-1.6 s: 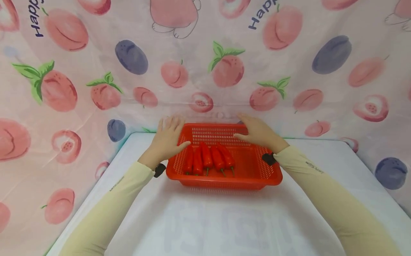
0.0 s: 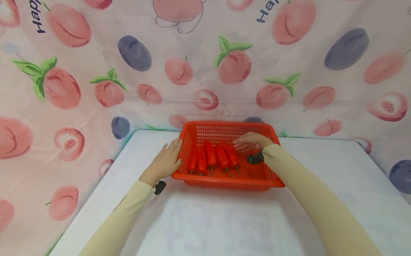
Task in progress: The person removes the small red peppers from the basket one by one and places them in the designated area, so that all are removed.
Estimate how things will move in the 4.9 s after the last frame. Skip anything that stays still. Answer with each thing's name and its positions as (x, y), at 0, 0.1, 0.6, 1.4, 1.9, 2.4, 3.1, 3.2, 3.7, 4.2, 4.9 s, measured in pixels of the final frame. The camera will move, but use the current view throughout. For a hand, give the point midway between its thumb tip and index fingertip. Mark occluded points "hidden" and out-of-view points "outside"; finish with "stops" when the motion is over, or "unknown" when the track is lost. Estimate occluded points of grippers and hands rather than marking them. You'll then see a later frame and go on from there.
small red pepper: (232, 155) (232, 155) (232, 155) (232, 157) (232, 157) (232, 156) (232, 152) (232, 151) (231, 147) (231, 137) (233, 123)
right hand: (235, 142) (235, 143) (233, 149) (232, 153) (232, 154) (231, 151) (231, 146) (231, 146) (232, 141) (234, 133) (237, 119)

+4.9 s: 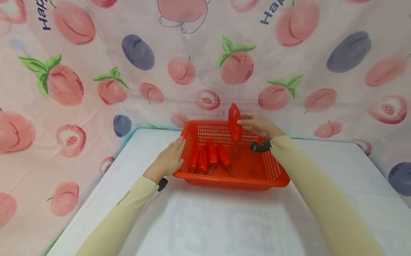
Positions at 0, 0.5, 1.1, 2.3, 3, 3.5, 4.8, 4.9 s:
small red pepper: (235, 123) (243, 116) (265, 111) (303, 126) (305, 145) (297, 153) (290, 159) (290, 159)
right hand: (238, 119) (245, 112) (267, 108) (305, 121) (308, 140) (300, 148) (291, 155) (291, 155)

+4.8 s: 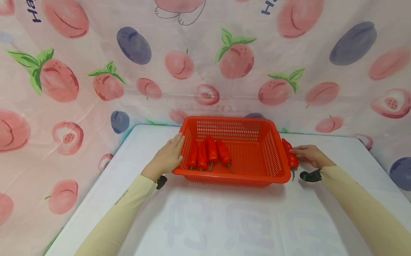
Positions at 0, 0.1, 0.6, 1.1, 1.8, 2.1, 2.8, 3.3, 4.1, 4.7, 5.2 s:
right hand: (291, 150) (291, 151) (294, 152) (297, 152) (302, 148) (304, 143) (307, 129) (298, 121) (261, 117) (241, 127) (234, 131)

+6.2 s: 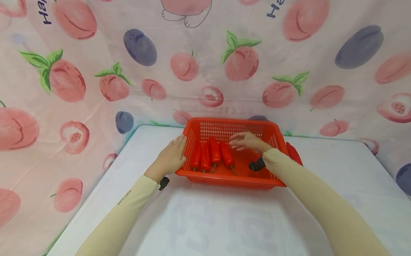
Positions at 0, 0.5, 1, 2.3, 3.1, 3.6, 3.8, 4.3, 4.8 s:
right hand: (231, 142) (230, 146) (229, 149) (229, 152) (230, 151) (230, 150) (230, 149) (230, 149) (229, 155)

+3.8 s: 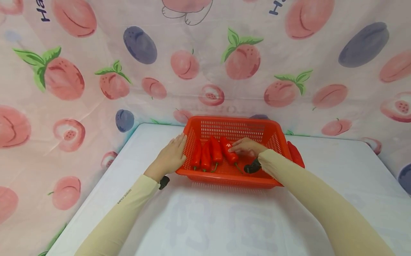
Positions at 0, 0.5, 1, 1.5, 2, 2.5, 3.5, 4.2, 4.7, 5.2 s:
small red pepper: (229, 151) (229, 154) (229, 155) (229, 154) (228, 147) (227, 134) (237, 111) (250, 106) (270, 113) (293, 121)
right hand: (231, 148) (231, 148) (230, 154) (230, 150) (231, 145) (231, 134) (237, 115) (251, 109) (272, 116) (295, 122)

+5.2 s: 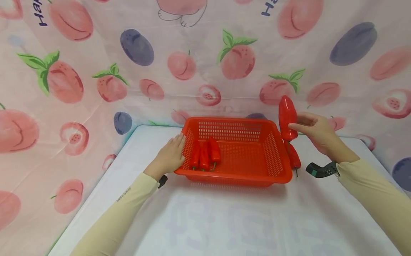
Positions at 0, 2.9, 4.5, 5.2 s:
small red pepper: (288, 119) hidden (307, 155) (307, 155)

